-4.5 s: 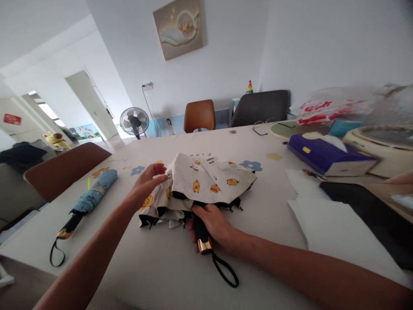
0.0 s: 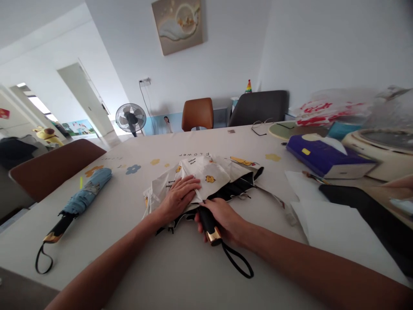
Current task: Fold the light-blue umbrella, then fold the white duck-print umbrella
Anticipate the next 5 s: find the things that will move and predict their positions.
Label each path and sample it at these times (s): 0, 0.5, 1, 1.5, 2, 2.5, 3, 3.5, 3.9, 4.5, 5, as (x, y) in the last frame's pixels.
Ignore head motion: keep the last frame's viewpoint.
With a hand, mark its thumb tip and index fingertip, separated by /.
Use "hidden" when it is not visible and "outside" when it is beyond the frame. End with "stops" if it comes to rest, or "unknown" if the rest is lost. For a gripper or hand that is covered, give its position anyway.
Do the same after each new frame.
white duck-print umbrella: (200, 185) (199, 184) (209, 173) (206, 161) (215, 166) (217, 164) (212, 167) (212, 165) (207, 167) (200, 164) (191, 164)
left hand: (194, 192)/(202, 188) (193, 192)/(200, 191) (202, 173)/(208, 171) (237, 167)/(253, 158) (213, 143)/(222, 141) (182, 166)/(192, 160) (168, 174)/(174, 174) (220, 171)/(223, 171) (203, 165)/(206, 166) (197, 164)/(201, 163) (168, 140)/(169, 142)
right hand: (200, 202)/(197, 208) (194, 200)/(195, 210) (198, 193)/(199, 200) (198, 185)/(197, 194) (199, 184)/(199, 194) (200, 182)/(198, 190) (199, 182)/(200, 188) (198, 184)/(199, 193) (196, 186)/(198, 194) (196, 183)/(199, 191) (194, 184)/(198, 194)

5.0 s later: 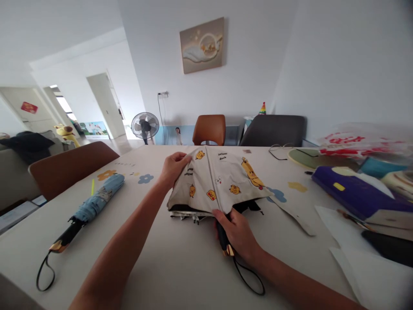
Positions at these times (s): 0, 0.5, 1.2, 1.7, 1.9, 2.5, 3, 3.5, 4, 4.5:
white duck-print umbrella: (213, 186) (212, 187) (206, 189) (208, 189) (207, 188) (218, 186) (217, 178) (212, 177) (214, 179) (220, 177)
left hand: (191, 157)/(190, 159) (195, 161)/(193, 163) (167, 150)/(164, 147) (182, 162)/(179, 163) (182, 153)/(179, 154) (215, 206)/(212, 221) (224, 198)/(223, 204) (225, 201)/(221, 201) (227, 204)/(221, 197) (229, 204)/(227, 211)
right hand: (215, 209)/(218, 221) (212, 210)/(216, 221) (211, 210)/(215, 223) (212, 209)/(216, 224) (211, 210)/(216, 224) (215, 208)/(219, 218) (214, 209)/(219, 210) (213, 212)/(218, 210) (212, 216)/(216, 211) (218, 214)/(224, 221)

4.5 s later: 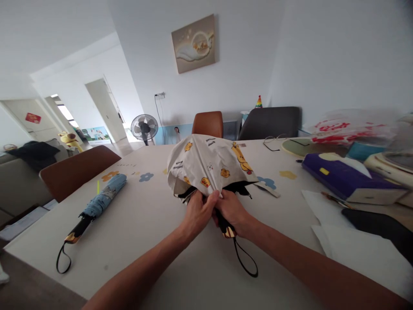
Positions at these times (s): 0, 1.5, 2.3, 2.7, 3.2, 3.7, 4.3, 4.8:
white duck-print umbrella: (209, 169) (198, 197) stops
left hand: (216, 191)/(217, 198) (148, 195)/(151, 189) (228, 162)/(233, 165) (207, 167)/(208, 162) (204, 175)/(216, 163) (201, 162)/(203, 157) (206, 162)/(215, 159) (208, 160)/(213, 163)
right hand: (208, 200)/(212, 206) (193, 223)/(202, 227) (190, 217)/(200, 230) (197, 209)/(201, 224) (195, 211)/(200, 228) (195, 214)/(200, 228) stops

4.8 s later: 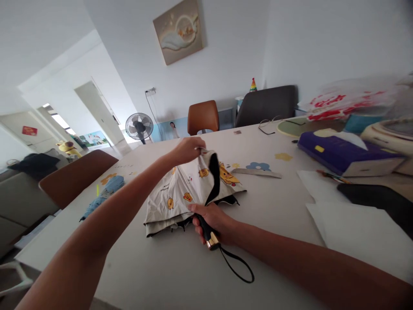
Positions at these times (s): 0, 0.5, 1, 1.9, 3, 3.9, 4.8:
left hand: (198, 151)/(203, 154) (146, 186)/(147, 187) (189, 188)/(196, 177) (159, 181)/(160, 177) (178, 149)/(184, 148) (205, 182)/(212, 182) (186, 182)/(194, 176)
right hand: (190, 207)/(195, 218) (187, 214)/(194, 216) (188, 216)/(196, 216) (189, 209)/(195, 217) (189, 209)/(193, 220) (186, 213)/(189, 217) (189, 203)/(195, 215)

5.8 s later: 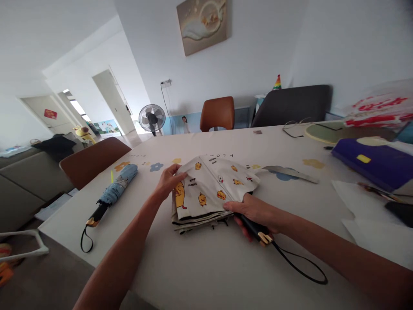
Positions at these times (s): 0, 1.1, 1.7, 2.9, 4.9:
white duck-print umbrella: (213, 189) (213, 190) (215, 192) (213, 201) (212, 194)
left hand: (187, 174)/(184, 173) (167, 172)/(167, 175) (176, 193)/(172, 200) (242, 166)/(245, 169) (198, 175)/(201, 177)
right hand: (224, 204)/(239, 220) (224, 203)/(241, 220) (225, 201)/(238, 214) (222, 216)/(233, 228) (239, 207)/(226, 214)

